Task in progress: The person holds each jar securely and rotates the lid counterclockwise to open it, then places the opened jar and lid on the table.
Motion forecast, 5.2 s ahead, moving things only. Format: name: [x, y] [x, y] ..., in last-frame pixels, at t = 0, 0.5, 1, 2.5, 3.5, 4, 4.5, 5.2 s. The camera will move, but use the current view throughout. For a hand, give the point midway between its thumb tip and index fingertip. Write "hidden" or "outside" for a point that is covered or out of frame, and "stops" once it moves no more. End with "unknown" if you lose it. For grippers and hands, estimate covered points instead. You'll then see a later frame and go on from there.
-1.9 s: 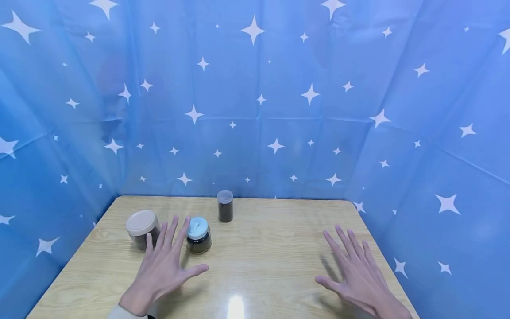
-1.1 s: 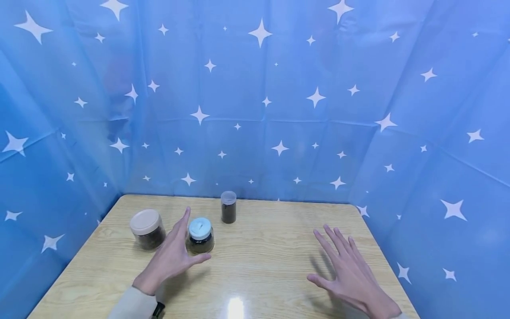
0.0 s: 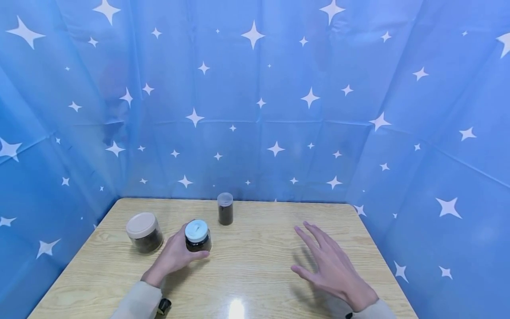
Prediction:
small glass jar with dark contents: [198, 243] [199, 242] [202, 242] [227, 249] [244, 252] [248, 253] stops
light blue jar lid: [197, 230] [197, 230] [201, 231] [228, 237] [246, 241] [249, 241] stops
left hand: [207, 237] [208, 238] [212, 239] [240, 246] [256, 251] [260, 250] [263, 249] [265, 248]
right hand: [300, 247] [294, 248] [291, 248] [274, 242] [259, 239] [250, 239] stops

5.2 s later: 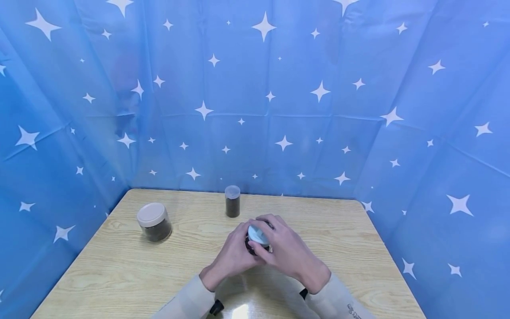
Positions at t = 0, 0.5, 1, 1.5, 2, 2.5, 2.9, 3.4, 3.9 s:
small glass jar with dark contents: [257, 245] [258, 244] [259, 246] [262, 248] [264, 249] [265, 252] [265, 254] [266, 251] [265, 250]
light blue jar lid: [259, 234] [259, 233] [261, 234] [264, 235] [265, 237] [267, 241] [268, 243] [268, 240] [266, 237]
left hand: [272, 242] [273, 241] [275, 241] [277, 244] [279, 245] [282, 251] [283, 253] [281, 248] [276, 248]
right hand: [256, 234] [255, 232] [257, 233] [260, 235] [261, 238] [261, 243] [264, 245] [262, 240] [262, 236]

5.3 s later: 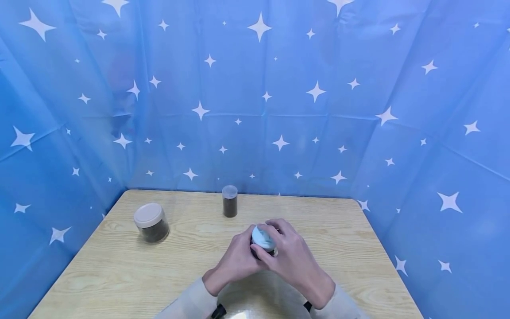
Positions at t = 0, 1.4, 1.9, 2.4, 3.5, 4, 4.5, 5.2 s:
right hand: [262, 238] [265, 246] [263, 245] [262, 242] [261, 240] [261, 240] [262, 243] [265, 248]

